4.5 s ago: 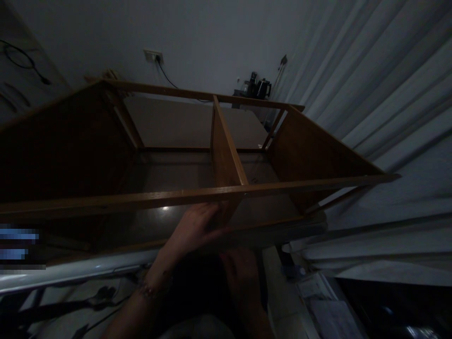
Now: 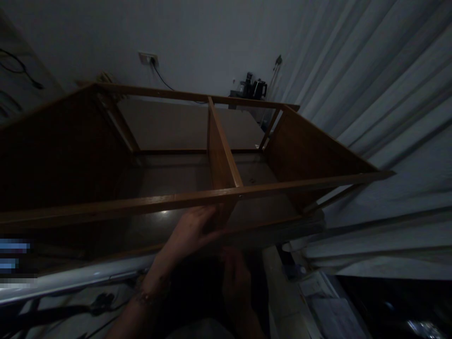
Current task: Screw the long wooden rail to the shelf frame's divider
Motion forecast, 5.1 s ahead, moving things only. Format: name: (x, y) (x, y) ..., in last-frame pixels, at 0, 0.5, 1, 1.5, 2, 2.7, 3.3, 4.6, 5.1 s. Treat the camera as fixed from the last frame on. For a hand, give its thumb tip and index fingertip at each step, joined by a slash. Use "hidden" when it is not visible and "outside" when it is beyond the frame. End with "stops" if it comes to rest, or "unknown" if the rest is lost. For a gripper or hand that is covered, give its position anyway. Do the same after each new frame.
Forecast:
right hand: (231, 257)/(223, 250) (230, 256)/(227, 248) (225, 260)/(221, 257) (227, 258)/(222, 257) (225, 258)/(221, 261) (228, 258)/(219, 260) (225, 258)/(224, 255) (222, 257)/(217, 267) (222, 254)/(217, 262)

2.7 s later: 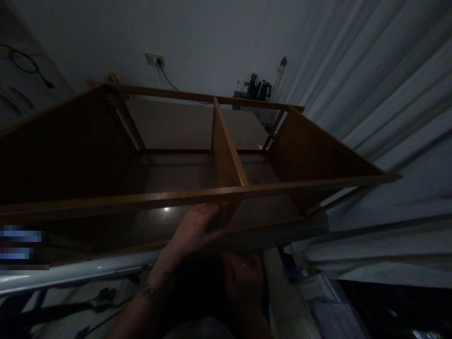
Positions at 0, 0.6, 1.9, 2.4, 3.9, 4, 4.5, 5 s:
right hand: (230, 257)/(221, 258) (228, 256)/(226, 253) (224, 255)/(219, 265) (224, 253)/(219, 261) (233, 255)/(228, 249) (235, 254)/(231, 247) (229, 259)/(226, 254) (227, 255)/(226, 261)

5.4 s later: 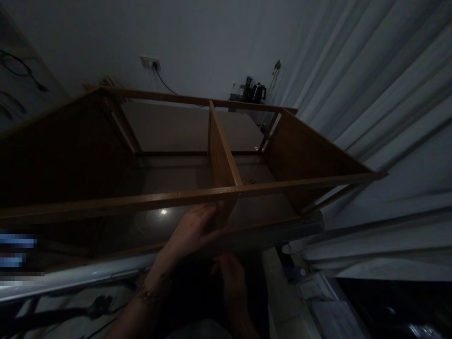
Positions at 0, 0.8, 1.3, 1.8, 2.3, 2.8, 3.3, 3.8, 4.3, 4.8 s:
right hand: (224, 254)/(213, 268) (218, 264)/(214, 254) (219, 258)/(214, 254) (229, 255)/(224, 247) (231, 254)/(226, 248) (224, 257)/(222, 248) (223, 257)/(222, 251) (224, 254)/(209, 261) (218, 257)/(220, 253) (217, 264)/(214, 254)

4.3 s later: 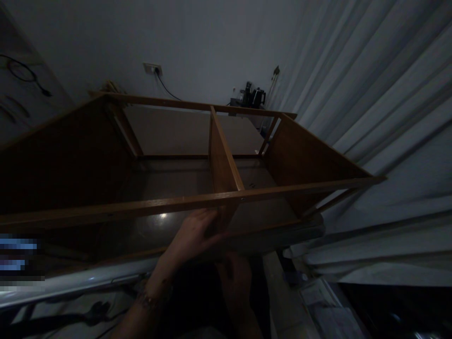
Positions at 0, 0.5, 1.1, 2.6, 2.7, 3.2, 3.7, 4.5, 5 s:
right hand: (219, 261)/(221, 257) (218, 268)/(215, 259) (224, 259)/(214, 257) (230, 257)/(229, 248) (229, 260)/(228, 252) (228, 262)/(228, 269) (226, 258)/(221, 257) (220, 268)/(217, 259) (219, 264)/(216, 260)

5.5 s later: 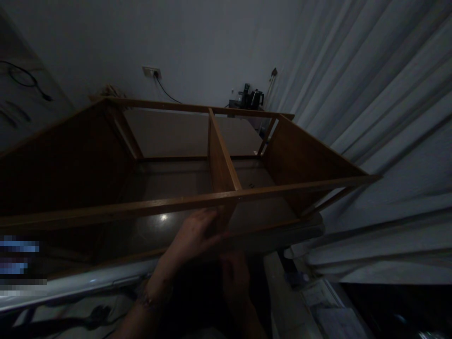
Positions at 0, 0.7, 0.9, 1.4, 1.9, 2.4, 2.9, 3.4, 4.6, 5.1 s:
right hand: (227, 263)/(221, 260) (227, 260)/(225, 266) (231, 259)/(225, 269) (231, 259)/(224, 265) (230, 257)/(222, 265) (230, 259)/(225, 267) (227, 259)/(222, 262) (231, 259)/(221, 275) (232, 257)/(222, 276) (231, 256)/(223, 280)

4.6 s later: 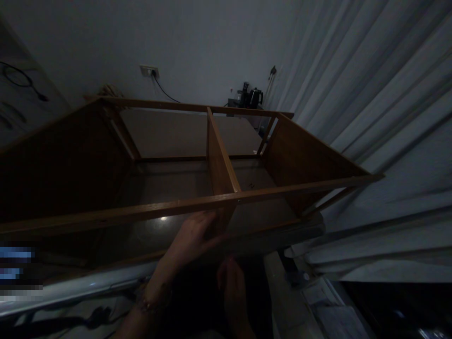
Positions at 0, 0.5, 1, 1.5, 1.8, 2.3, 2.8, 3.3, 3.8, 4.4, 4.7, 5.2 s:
right hand: (232, 260)/(222, 279) (231, 258)/(223, 282) (226, 263)/(224, 265) (225, 257)/(215, 273) (225, 259)/(224, 254) (222, 269)/(217, 264) (230, 263)/(226, 249) (231, 262)/(225, 253) (226, 262)/(225, 258) (224, 262)/(222, 267) (225, 260)/(214, 267) (222, 265)/(217, 266)

